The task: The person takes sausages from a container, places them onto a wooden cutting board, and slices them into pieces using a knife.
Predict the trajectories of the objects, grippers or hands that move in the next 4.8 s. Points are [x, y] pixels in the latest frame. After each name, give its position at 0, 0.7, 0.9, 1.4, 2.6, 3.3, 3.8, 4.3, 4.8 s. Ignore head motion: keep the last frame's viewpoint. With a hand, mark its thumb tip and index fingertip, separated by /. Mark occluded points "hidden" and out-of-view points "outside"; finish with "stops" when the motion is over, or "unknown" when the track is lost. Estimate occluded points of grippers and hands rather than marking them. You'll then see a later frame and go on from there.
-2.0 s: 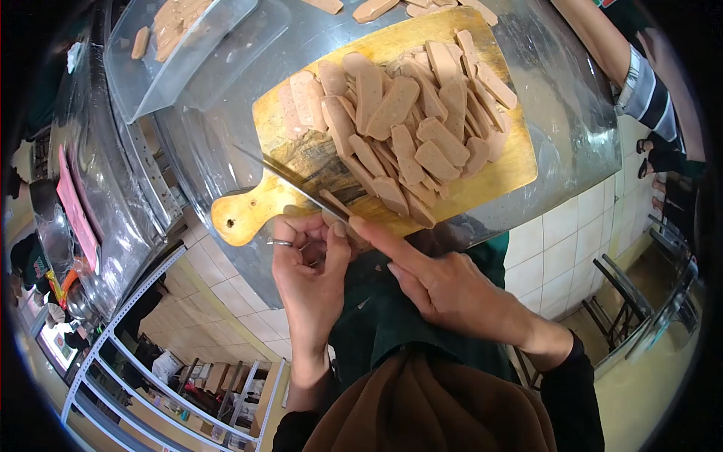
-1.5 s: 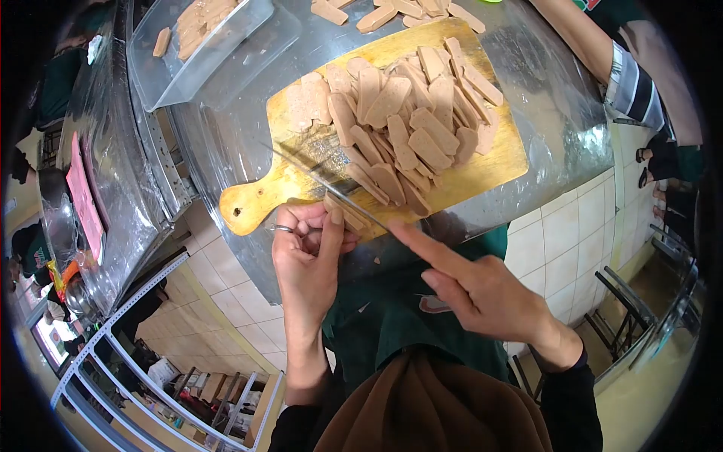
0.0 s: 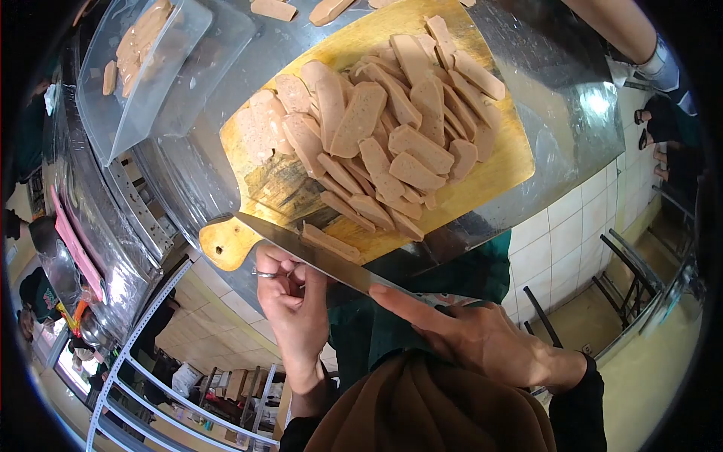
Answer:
large kitchen knife with black handle: [345, 272] [317, 252] [342, 263] [330, 252] [356, 265] [362, 271] [354, 270] [346, 262] [322, 249]
left hand: [317, 257]/[293, 259] [315, 254]/[300, 253] [318, 253]/[301, 253] [319, 252]/[303, 249] [317, 253]/[309, 244] stops
right hand: [421, 337]/[389, 278] [406, 319]/[360, 254] [426, 327]/[384, 276] [412, 313]/[372, 260] [424, 326]/[401, 273] [427, 331]/[407, 276] [428, 337]/[398, 284] [420, 331]/[387, 279] [397, 322]/[359, 269]

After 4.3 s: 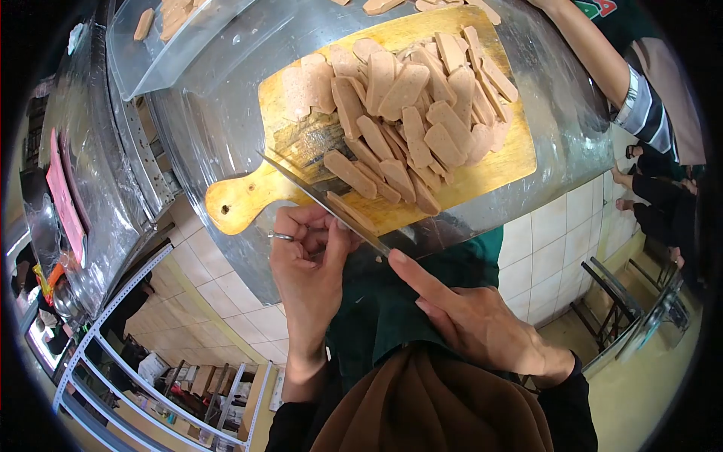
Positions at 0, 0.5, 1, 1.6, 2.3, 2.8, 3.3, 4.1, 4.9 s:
large kitchen knife with black handle: [361, 232] [343, 213] [330, 204] [321, 184] [442, 162] [459, 179] [410, 216] [402, 211] [404, 206]
short pinkish sausage: [349, 218] [346, 216] [343, 210] [343, 209] [351, 204] [344, 152] [338, 168] [344, 174] [342, 177]
left hand: [340, 219]/[326, 213] [342, 217]/[328, 207] [342, 216]/[329, 206] [342, 217]/[329, 205] [342, 203]/[332, 196] [354, 168]/[320, 137] [332, 188]/[310, 159] [347, 198]/[326, 173] [353, 204]/[332, 184]
right hand: [428, 309]/[402, 250] [407, 296]/[383, 230] [396, 282]/[368, 218] [379, 252]/[351, 192] [488, 234]/[461, 176] [494, 263]/[479, 203] [455, 284]/[445, 224] [452, 270]/[434, 218] [450, 255]/[426, 195]

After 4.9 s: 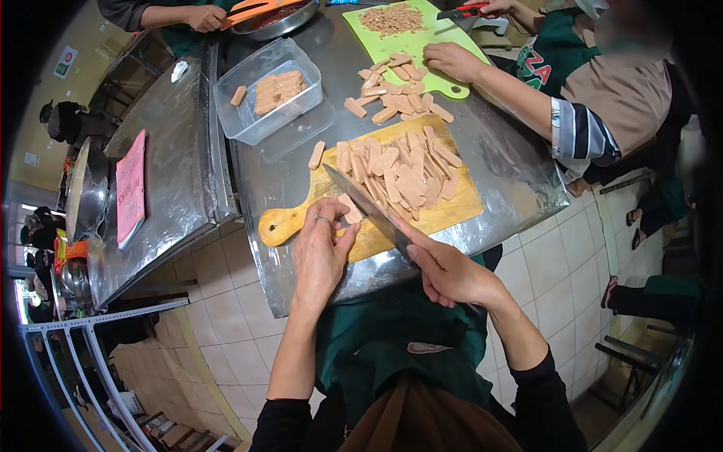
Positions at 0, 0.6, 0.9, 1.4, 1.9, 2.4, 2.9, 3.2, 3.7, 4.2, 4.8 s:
large kitchen knife with black handle: [384, 225] [433, 201] [437, 198] [463, 194] [467, 193] [389, 240] [386, 238] [376, 241] [388, 232] [375, 234] [385, 231]
short pinkish sausage: [238, 96] [238, 96] [238, 96] [238, 96] [246, 124] [263, 173] [339, 225] [342, 231] [349, 227] stops
left hand: [356, 227]/[344, 212] [317, 158]/[306, 153] [316, 150]/[313, 148] [275, 102]/[272, 94] [246, 91]/[242, 91] [266, 179]/[263, 164] [348, 228]/[329, 216] [340, 229]/[330, 220] [345, 228]/[336, 215] [350, 229]/[340, 218] [348, 226]/[334, 220]
right hand: [415, 257]/[399, 222] [465, 252]/[452, 215] [469, 251]/[457, 213] [487, 244]/[478, 206] [491, 247]/[483, 209] [428, 297]/[411, 253] [412, 284]/[405, 248] [407, 285]/[395, 249] [420, 281]/[409, 241] [412, 285]/[400, 246] [416, 279]/[405, 239]

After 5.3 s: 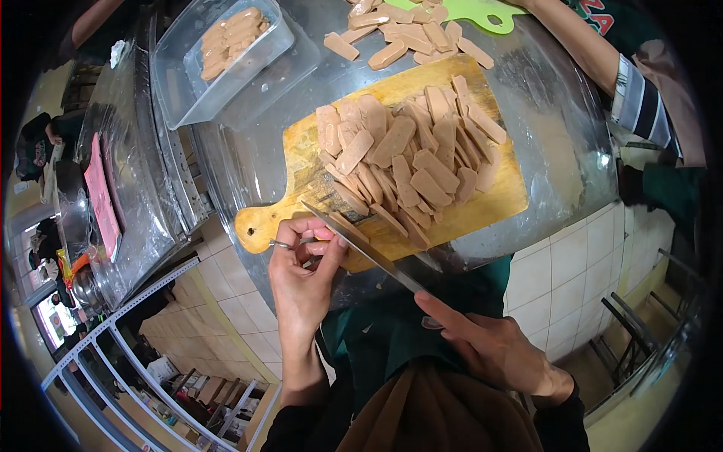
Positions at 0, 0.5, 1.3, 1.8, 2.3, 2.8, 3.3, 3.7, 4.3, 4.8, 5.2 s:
large kitchen knife with black handle: [387, 268] [386, 274] [366, 256] [357, 245] [348, 228] [363, 261] [362, 257] [347, 251] [351, 253] [339, 226] [361, 229]
left hand: [342, 237]/[324, 224] [337, 246]/[319, 231] [339, 248]/[319, 234] [342, 247]/[322, 232] [343, 245]/[323, 228] [335, 240]/[317, 230] [334, 245]/[316, 238] [336, 246]/[316, 238] [334, 246]/[319, 236] [341, 239]/[325, 228] [337, 237]/[326, 227]
right hand: [453, 339]/[426, 289] [449, 369]/[418, 298] [434, 330]/[393, 269] [420, 311]/[386, 254] [408, 289]/[384, 232] [437, 335]/[400, 284] [420, 332]/[395, 263] [422, 326]/[378, 269] [418, 322]/[379, 262] [399, 291]/[373, 237] [417, 301]/[400, 238]

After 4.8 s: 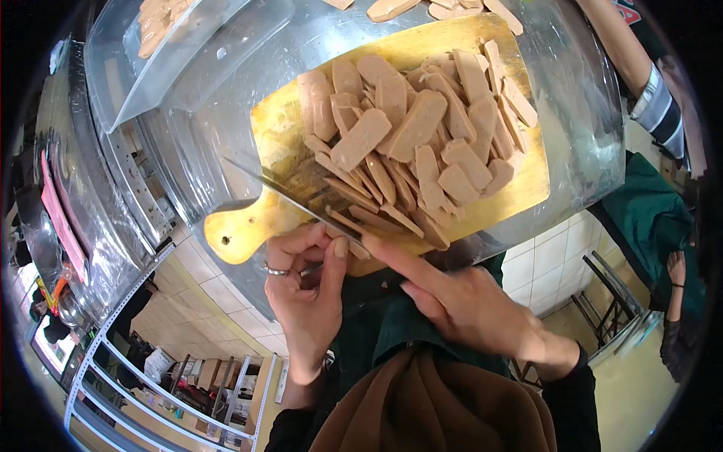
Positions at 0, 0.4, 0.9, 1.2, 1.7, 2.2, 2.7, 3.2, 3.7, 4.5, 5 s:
large kitchen knife with black handle: [336, 226] [371, 236] [379, 269] [378, 274] [361, 260] [339, 241] [323, 226] [324, 219] [363, 227] [495, 224] [513, 220]
short pinkish sausage: [348, 240] [345, 230] [344, 232] [346, 235] [347, 238] [349, 239] [344, 228] [346, 224] [351, 226] [318, 170] [299, 147]
left hand: [342, 244]/[319, 231] [337, 244]/[321, 230] [336, 244]/[319, 233] [333, 245]/[316, 235] [330, 244]/[313, 238] [333, 245]/[318, 238] [336, 242]/[319, 232] [337, 245]/[321, 232] [339, 239]/[324, 228] [331, 226]/[302, 195] [287, 198]/[262, 143]
right hand: [414, 296]/[381, 239] [440, 314]/[422, 248] [443, 341]/[425, 289] [440, 348]/[424, 293] [439, 338]/[403, 290] [420, 317]/[388, 260] [395, 301]/[365, 241] [388, 294]/[361, 234] [410, 271]/[373, 208] [519, 297]/[485, 230] [523, 290]/[504, 230]

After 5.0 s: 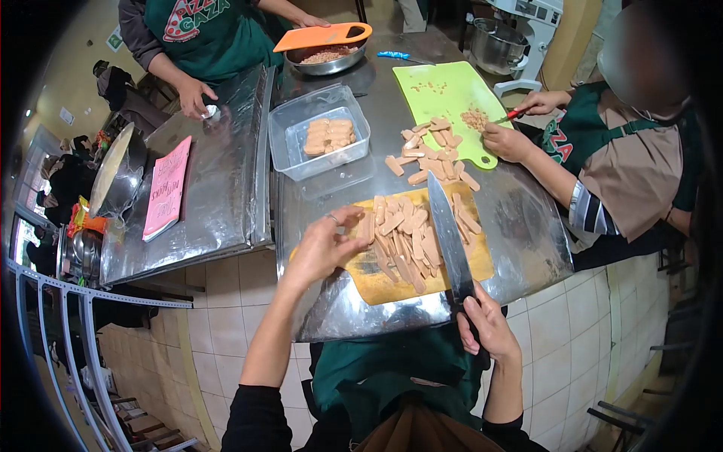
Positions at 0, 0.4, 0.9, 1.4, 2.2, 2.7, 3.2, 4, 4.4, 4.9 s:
large kitchen knife with black handle: [454, 260] [464, 246] [454, 253] [454, 258] [454, 277] [453, 274] [452, 275] [446, 277] [377, 296] [394, 289]
short pinkish sausage: hidden hidden hidden hidden hidden hidden hidden hidden [331, 249] [366, 266]
small clump of sausages: hidden hidden hidden [337, 128] [309, 128] [304, 131] [301, 133] [295, 140] stops
left hand: [358, 235]/[359, 209] [323, 151]/[333, 136] [340, 151]/[356, 136] [341, 137]/[335, 124] [315, 118]/[296, 121] [308, 121]/[286, 123] [303, 123]/[285, 123] [285, 127]/[285, 129] [325, 236]/[328, 220] [358, 272]/[347, 255]
right hand: [465, 299]/[454, 274] [470, 290]/[461, 266] [461, 285]/[454, 265] [459, 294]/[453, 267] [456, 307]/[454, 277] [456, 304]/[450, 278] [453, 306]/[450, 279] [448, 318]/[447, 286] [392, 335]/[389, 297] [408, 329]/[402, 297]

